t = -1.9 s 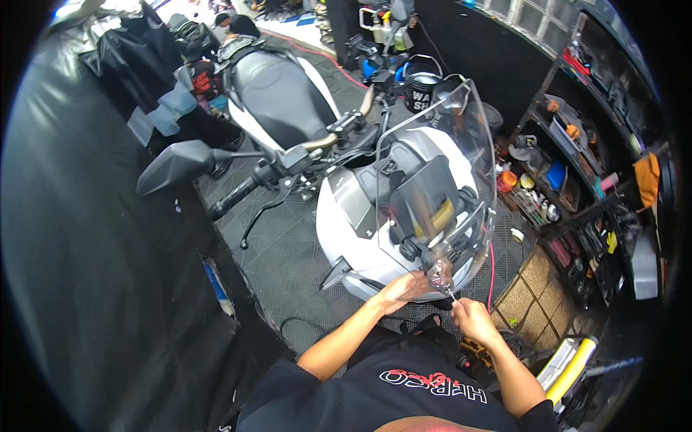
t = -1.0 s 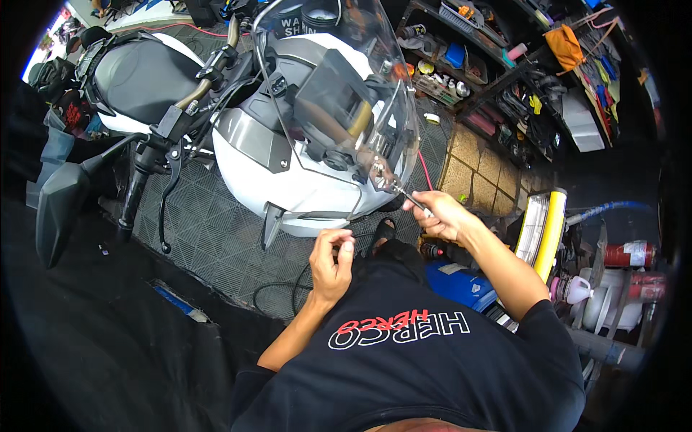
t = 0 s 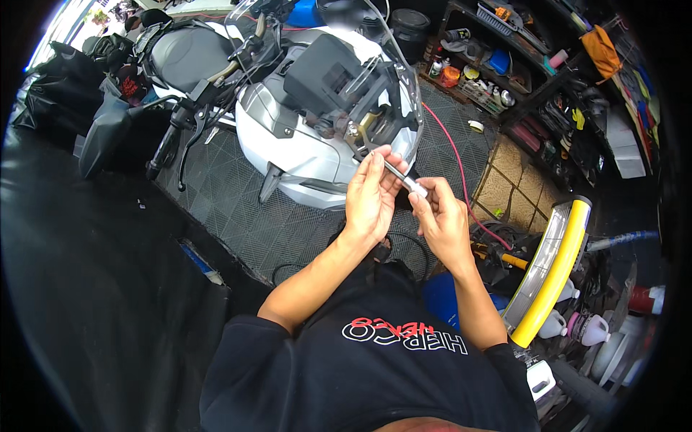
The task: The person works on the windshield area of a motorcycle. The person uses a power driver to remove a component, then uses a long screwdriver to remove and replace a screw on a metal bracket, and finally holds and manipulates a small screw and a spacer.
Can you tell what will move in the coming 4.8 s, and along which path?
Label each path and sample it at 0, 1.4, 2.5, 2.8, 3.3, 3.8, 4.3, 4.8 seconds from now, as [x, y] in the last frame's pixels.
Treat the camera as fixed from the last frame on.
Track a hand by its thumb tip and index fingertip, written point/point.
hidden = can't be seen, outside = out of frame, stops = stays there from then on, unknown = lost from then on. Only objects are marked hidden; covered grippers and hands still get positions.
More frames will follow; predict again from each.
long metal screwdriver bit with chrome socket: [403, 178] [396, 157] stops
left hand: [373, 159]/[385, 150] [384, 151]/[394, 148] [388, 149]/[399, 150] stops
right hand: [414, 195]/[420, 185] [416, 171]/[424, 175] [413, 181]/[424, 160] [413, 169]/[420, 167] [411, 172]/[419, 164] [411, 170]/[421, 167] [411, 174]/[418, 169] [406, 169]/[417, 160]

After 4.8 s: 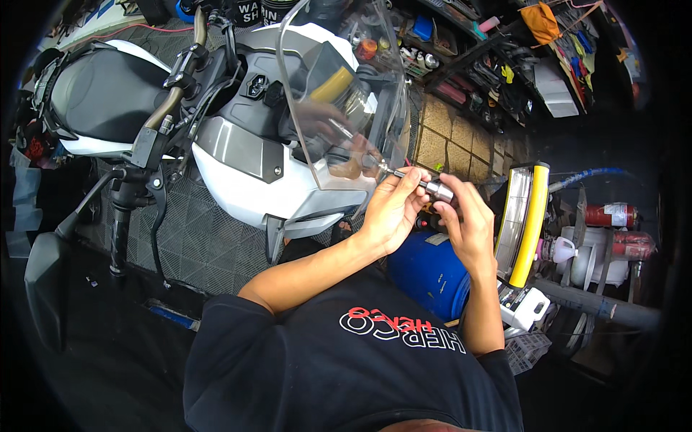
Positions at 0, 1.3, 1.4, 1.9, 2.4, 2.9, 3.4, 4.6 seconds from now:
long metal screwdriver bit with chrome socket: [422, 184] [414, 186] [420, 175] [428, 84] [423, 86] [423, 84] [424, 83] [429, 85]
left hand: [411, 173]/[420, 173] [405, 180]/[422, 181] [411, 168]/[427, 167] [413, 84]/[412, 71] [410, 87]/[410, 75] [416, 83]/[418, 72] [414, 79]/[417, 73] [419, 80]/[424, 76]
right hand: [439, 196]/[444, 183] [431, 194]/[437, 214] [439, 186]/[443, 199] [445, 96]/[445, 82] [445, 97]/[444, 84] [437, 89]/[434, 84] [447, 88]/[445, 86] [449, 85]/[451, 82]

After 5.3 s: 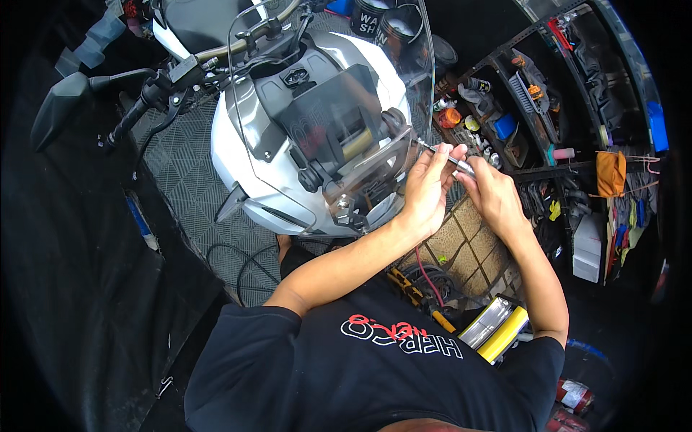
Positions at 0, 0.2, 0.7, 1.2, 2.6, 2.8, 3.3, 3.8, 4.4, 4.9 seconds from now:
long metal screwdriver bit with chrome socket: [448, 158] [445, 159] [446, 158] [450, 159] [444, 155] [440, 153] [444, 152] [423, 228] [365, 236] [365, 232]
left hand: [441, 147]/[449, 147] [440, 147]/[447, 145] [438, 149]/[448, 144] [436, 150]/[446, 147] [435, 177]/[447, 174] [432, 198]/[445, 195] [410, 225]/[425, 225] [379, 233]/[401, 226] [351, 220]/[374, 220] [353, 223]/[377, 222]
right hand: [461, 176]/[471, 162] [462, 172]/[468, 176] [455, 178]/[460, 159] [466, 182]/[470, 158] [454, 158]/[457, 162] [449, 171]/[458, 158] [447, 163]/[458, 161] [421, 239]/[432, 228] [360, 255]/[374, 240] [363, 256]/[376, 245]

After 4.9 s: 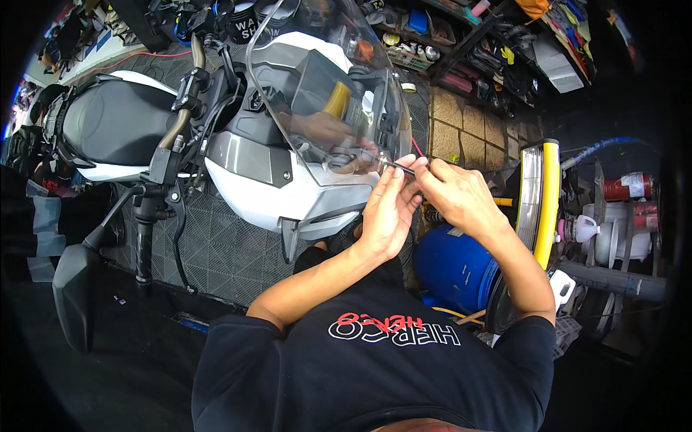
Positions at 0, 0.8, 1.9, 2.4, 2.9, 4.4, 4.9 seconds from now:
left hand: [396, 172]/[410, 157] [402, 166]/[414, 162] [409, 168]/[424, 162] [406, 185]/[421, 179] [413, 206]/[425, 201] [406, 181]/[409, 175] [406, 172]/[411, 166]
right hand: [423, 189]/[426, 173] [433, 180]/[437, 180] [428, 189]/[435, 174] [426, 184]/[435, 177] [419, 184]/[434, 173] [422, 183]/[421, 185] [438, 181]/[439, 185]

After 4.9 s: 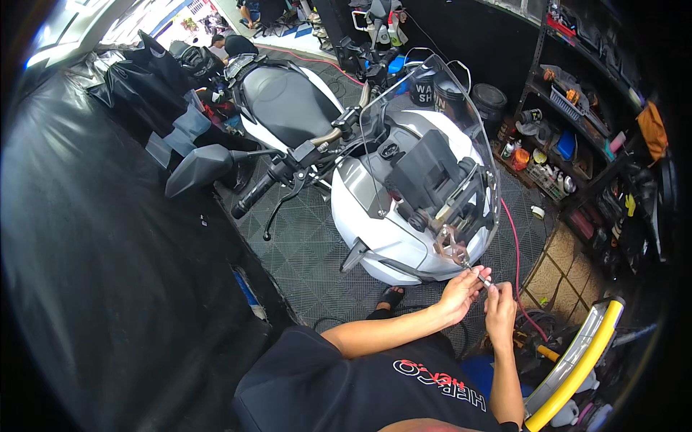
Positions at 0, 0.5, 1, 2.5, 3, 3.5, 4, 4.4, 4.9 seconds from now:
long metal screwdriver bit with chrome socket: [483, 280] [487, 281] [481, 275] [478, 278] [478, 294] [455, 316] [441, 290] [452, 308] [462, 326]
small silver screw: [466, 264] [466, 264] [466, 264] [463, 256] [464, 259] [462, 261] [466, 288] [462, 321] [460, 338]
left hand: [475, 269]/[483, 267] [481, 267]/[490, 267] [480, 268]/[489, 268] [474, 264]/[478, 267] [476, 278]/[483, 282] [459, 305]/[466, 315] [452, 292]/[456, 293] [462, 319]/[462, 316] [467, 332]/[466, 332]
right hand: [493, 287]/[494, 293] [495, 289]/[496, 284] [489, 290]/[495, 283] [465, 254]/[465, 264] [464, 261]/[470, 265] [464, 264]/[470, 263] [470, 296]/[469, 289] [468, 325]/[469, 322] [471, 341]/[479, 332]

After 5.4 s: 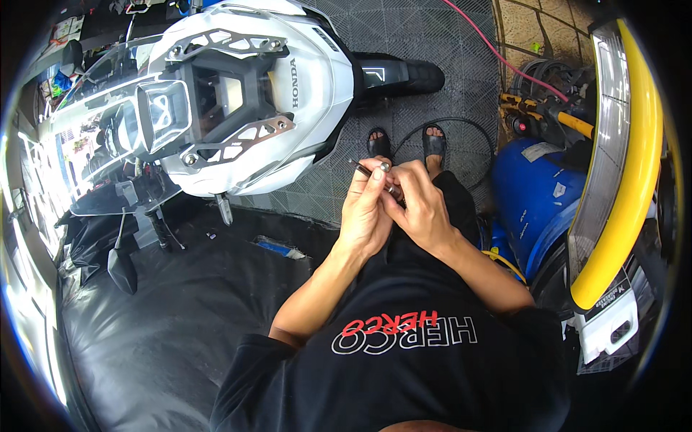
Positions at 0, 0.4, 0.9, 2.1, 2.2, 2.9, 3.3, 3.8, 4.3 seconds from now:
long metal screwdriver bit with chrome socket: [378, 180] [406, 180] [420, 158] [356, 160] [355, 159] [358, 157] [358, 153] stops
small silver screw: [385, 167] [424, 178] [419, 161] [338, 152] [338, 152] [330, 146] [335, 141] stops
left hand: [376, 170]/[379, 164] [419, 180]/[418, 178] [412, 163]/[415, 159] [320, 149]/[330, 145] [321, 148]/[330, 145] [307, 142]/[322, 138] [313, 136]/[328, 132] stops
right hand: [386, 192]/[392, 173] [408, 189]/[411, 167] [414, 171]/[417, 164] [378, 168]/[361, 152] [377, 167]/[361, 151] [359, 157]/[365, 154] [371, 166]/[364, 151] [370, 159]/[374, 151] [373, 163]/[377, 156]

